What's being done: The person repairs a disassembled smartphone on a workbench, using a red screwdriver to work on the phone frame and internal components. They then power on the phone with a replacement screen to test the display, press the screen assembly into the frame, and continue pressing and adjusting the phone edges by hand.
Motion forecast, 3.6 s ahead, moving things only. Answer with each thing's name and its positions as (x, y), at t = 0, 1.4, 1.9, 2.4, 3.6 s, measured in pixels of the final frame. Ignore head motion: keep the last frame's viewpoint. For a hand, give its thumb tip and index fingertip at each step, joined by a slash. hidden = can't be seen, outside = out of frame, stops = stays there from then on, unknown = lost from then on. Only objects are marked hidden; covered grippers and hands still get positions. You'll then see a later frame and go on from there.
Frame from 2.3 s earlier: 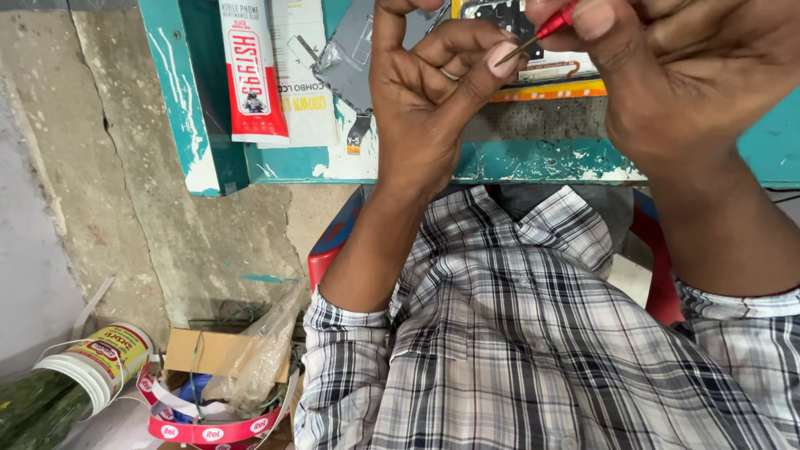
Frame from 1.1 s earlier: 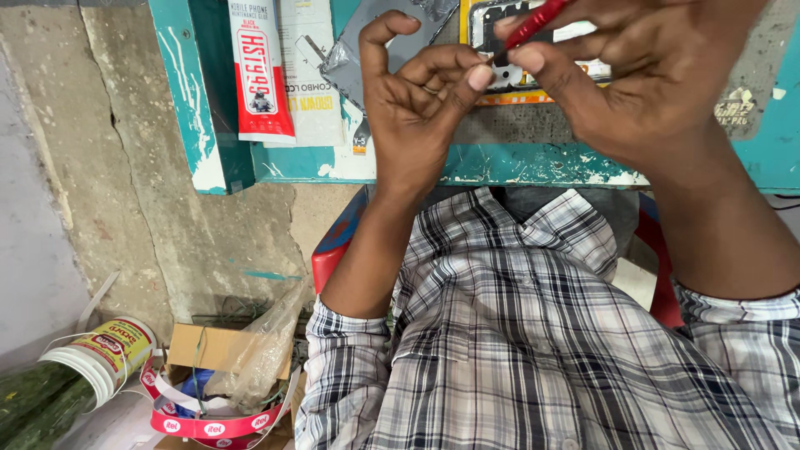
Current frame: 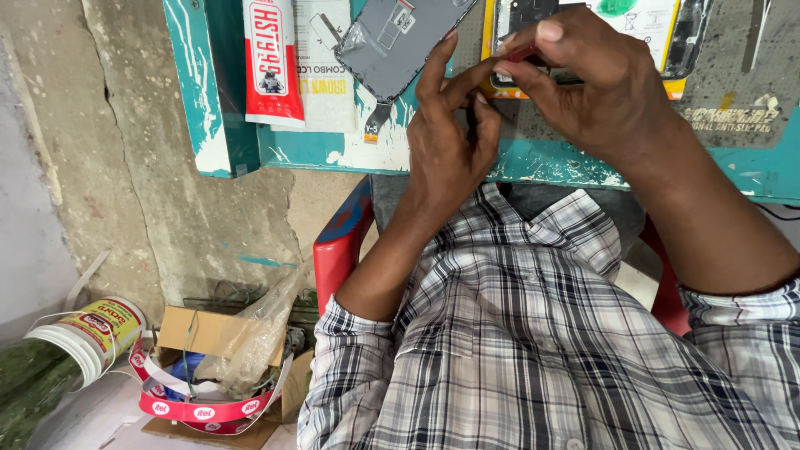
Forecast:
red screwdriver: (525, 50) (504, 38) hidden hidden (678, 157)
left hand: (482, 95)/(443, 43) outside outside outside (534, 182)/(515, 132)
right hand: (513, 70)/(555, 37) (500, 58)/(526, 19) (505, 70)/(519, 33) (498, 59)/(516, 41) (613, 173)/(777, 153)

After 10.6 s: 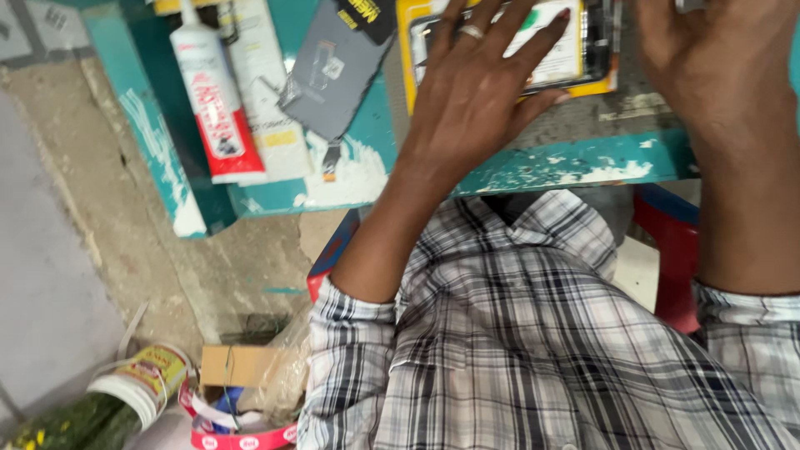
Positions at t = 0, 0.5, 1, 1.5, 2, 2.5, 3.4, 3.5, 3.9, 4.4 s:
red screwdriver: hidden (680, 24) (667, 38) (658, 42) (658, 44) (656, 44) (658, 45) (662, 41) (685, 32) (703, 94)
left hand: (562, 94)/(561, 12) (325, 63)/(312, 47) (319, 66)/(301, 58) (309, 62)/(306, 58) (303, 58)/(298, 53) (295, 46)/(270, 56) (316, 62)/(304, 54) (325, 71)/(321, 59) (335, 110)/(340, 107) (414, 154)/(405, 132)

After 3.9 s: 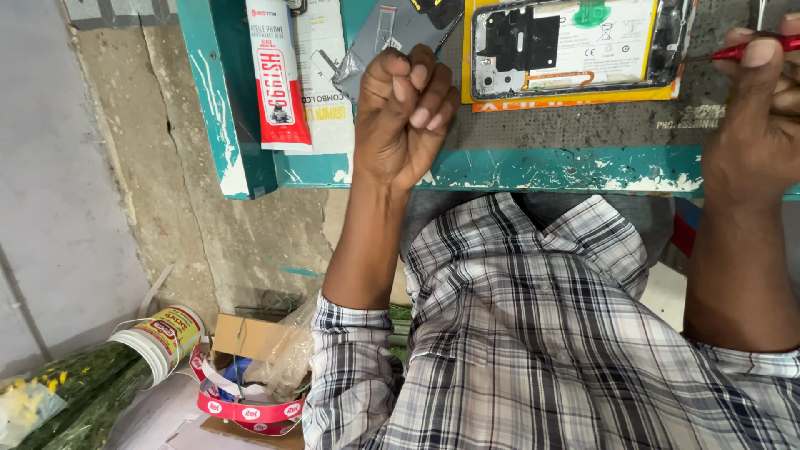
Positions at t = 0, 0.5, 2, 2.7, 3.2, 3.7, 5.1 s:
red screwdriver: (765, 44) (778, 107) (579, 67) (495, 79) (496, 76) (486, 70) (475, 81)
left hand: (399, 83)/(405, 80) (469, 137)/(463, 114) (490, 125)/(441, 94) (481, 124)/(436, 92) (534, 156)/(522, 125) (598, 166)/(586, 122) (628, 152)/(608, 118)
right hand: (764, 38)/(773, 11) (735, 110)/outside (535, 108)/(640, 28) (502, 100)/(511, 64) (508, 101)/(502, 65) (495, 97)/(471, 57) (489, 105)/(485, 71)

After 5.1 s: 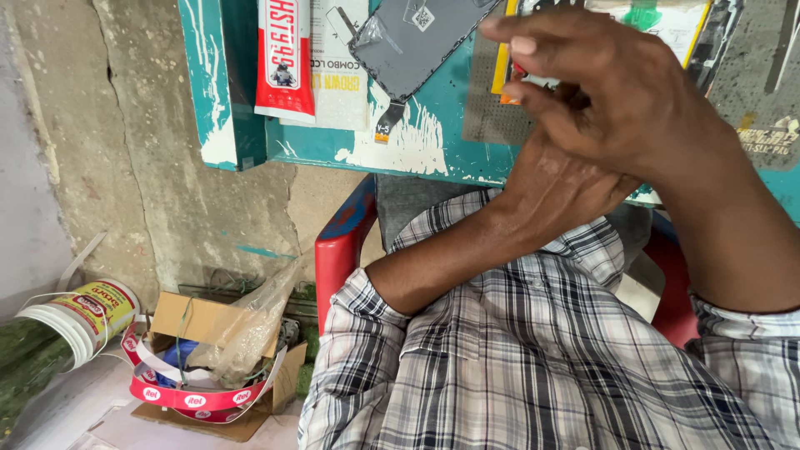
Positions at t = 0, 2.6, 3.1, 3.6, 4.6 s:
red screwdriver: (519, 66) (752, 63) (732, 69) (723, 74) (743, 79)
gray replacement screen with flex cable: (418, 30) hidden (450, 18) stops
right hand: (522, 95)/(542, 56) (767, 48)/(772, 44) (760, 68)/(757, 41) (762, 68)/(719, 68) (745, 72)/(759, 74)

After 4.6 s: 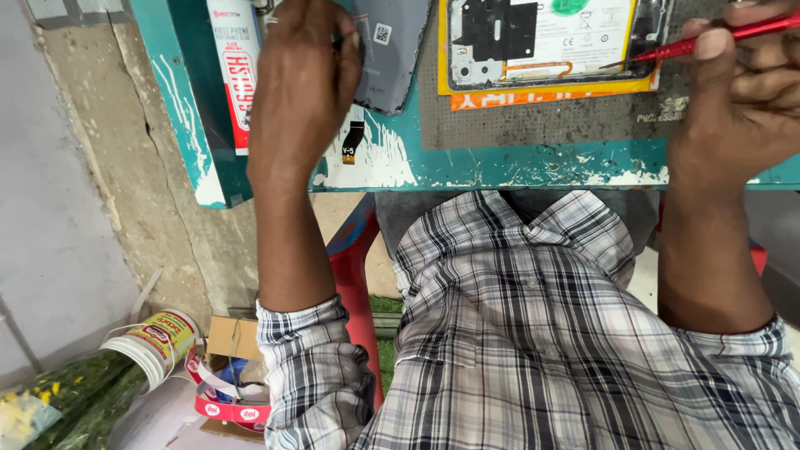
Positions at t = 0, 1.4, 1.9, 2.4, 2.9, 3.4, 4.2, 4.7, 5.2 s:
red screwdriver: (712, 40) outside (735, 181) (726, 168) (740, 133) (751, 6) (724, 3) outside outside
left hand: (343, 43)/(341, 39) (513, 166)/(478, 99) (566, 184)/(549, 129) (570, 179)/(550, 140) (591, 164)/(563, 121) (649, 45)/outside (624, 51)/outside (616, 93)/(632, 15) (605, 94)/(619, 34)
right hand: (713, 32)/(730, 32) (794, 115)/outside (710, 181)/outside (702, 175)/outside (710, 135)/(723, 165) (737, 14)/outside (723, 1)/outside (712, 12)/outside (707, 2)/outside

